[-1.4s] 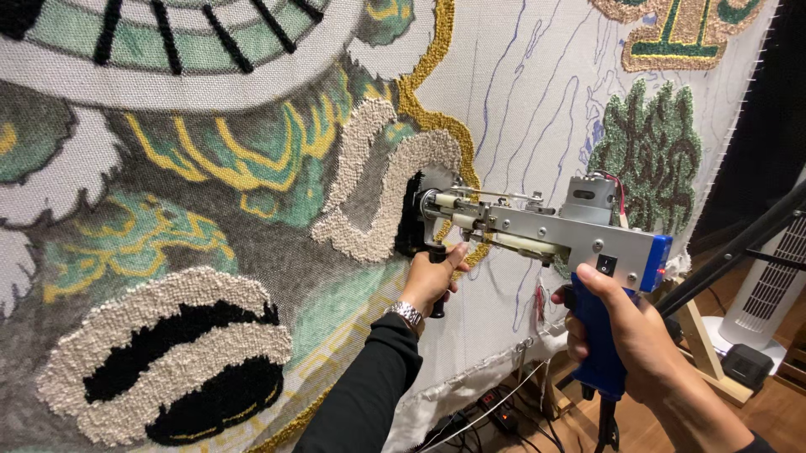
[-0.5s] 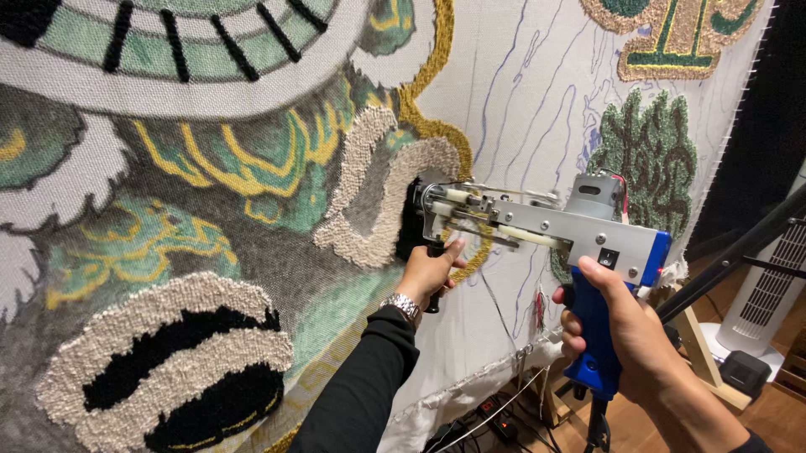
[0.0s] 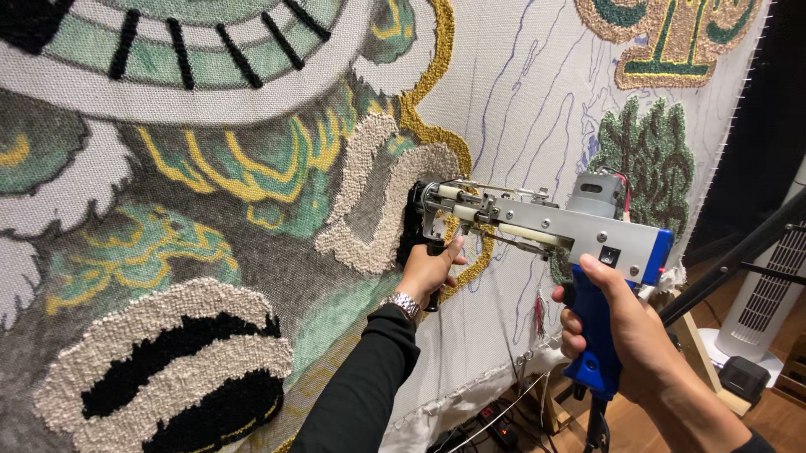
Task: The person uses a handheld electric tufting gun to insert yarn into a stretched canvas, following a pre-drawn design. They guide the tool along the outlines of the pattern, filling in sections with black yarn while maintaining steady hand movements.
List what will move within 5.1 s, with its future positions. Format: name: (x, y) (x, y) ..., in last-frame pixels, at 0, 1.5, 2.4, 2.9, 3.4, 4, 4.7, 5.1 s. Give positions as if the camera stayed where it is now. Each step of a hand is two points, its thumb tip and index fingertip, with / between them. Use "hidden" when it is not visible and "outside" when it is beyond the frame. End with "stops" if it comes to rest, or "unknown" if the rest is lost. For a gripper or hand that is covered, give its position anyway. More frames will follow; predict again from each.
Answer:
blue and silver tufting gun: (577, 232) (581, 220) (680, 260) (733, 276) (711, 285) (635, 250) (596, 216) (596, 217)
left hand: (460, 239)/(459, 253) (461, 228)/(460, 238) (535, 264)/(534, 259) (577, 281)/(583, 284) (565, 304)/(566, 303) (498, 286)/(512, 295) (458, 269)/(469, 272) (456, 267)/(469, 272)
right hand: (588, 259)/(558, 297) (591, 247)/(558, 286) (716, 302)/(647, 317) (771, 324)/(714, 336) (796, 330)/(714, 348) outside (680, 292)/(658, 293) (619, 98)/(598, 108)

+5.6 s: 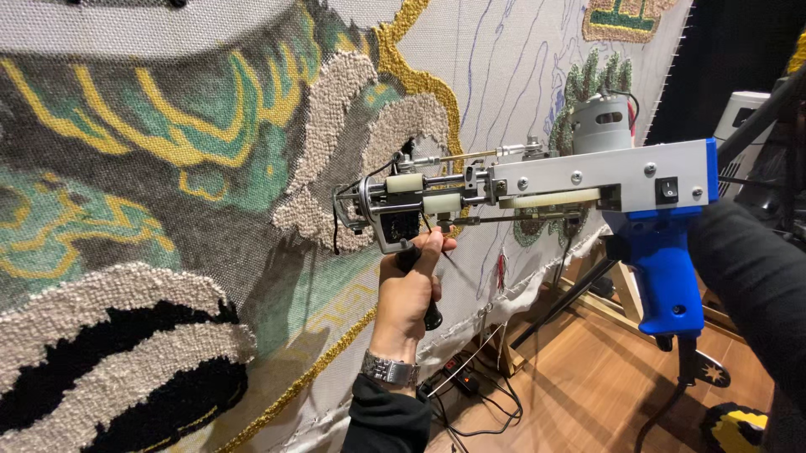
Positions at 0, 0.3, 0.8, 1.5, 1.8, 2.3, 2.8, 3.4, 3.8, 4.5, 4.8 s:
blue and silver tufting gun: (602, 176) (597, 177) (598, 224) (624, 242) (625, 241) (622, 234) (624, 230) (617, 230) (605, 228) (578, 231) (553, 231)
left hand: (438, 236)/(451, 246) (437, 237)/(449, 242) (464, 254)/(473, 251) (485, 279)/(495, 280) (485, 279)/(498, 281) (487, 258)/(486, 270) (489, 259)/(474, 267) (477, 255)/(467, 263) (469, 255)/(453, 251) (422, 253)/(419, 279) (405, 250)/(397, 269)
right hand: (575, 151)/(566, 155) (599, 210)/(574, 217) (646, 253)/(609, 285) (660, 272)/(630, 298) (661, 269)/(628, 298) (660, 267)/(627, 298) (660, 263)/(642, 284) (648, 261)/(637, 290) (636, 261)/(625, 289) (587, 280)/(585, 305) (554, 284)/(565, 305)

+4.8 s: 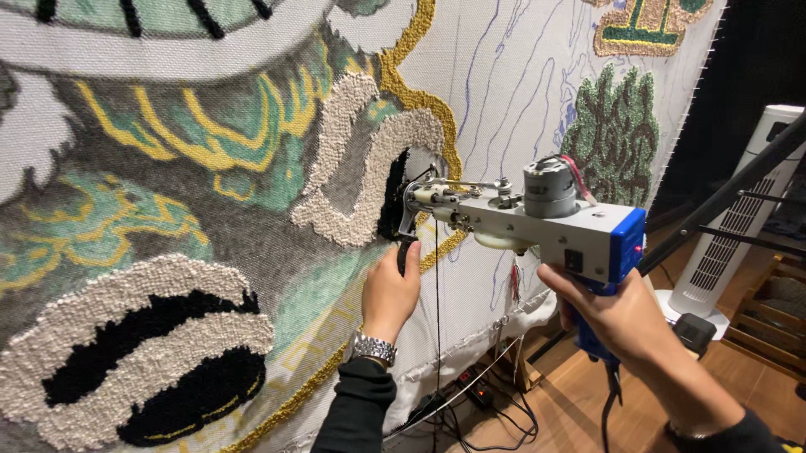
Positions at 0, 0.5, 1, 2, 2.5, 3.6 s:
blue and silver tufting gun: (548, 229) (546, 230) (552, 222) (558, 202) (564, 187) (573, 173)
left hand: (417, 244)/(411, 262) (406, 241)/(394, 261) (407, 233)/(390, 252) (407, 216)/(386, 236) (410, 203)/(390, 221) (413, 191)/(393, 212)
right hand: (545, 274)/(556, 294) (540, 270)/(543, 296) (547, 263)/(538, 287) (551, 243)/(546, 272) (555, 229)/(552, 257) (566, 218)/(552, 246)

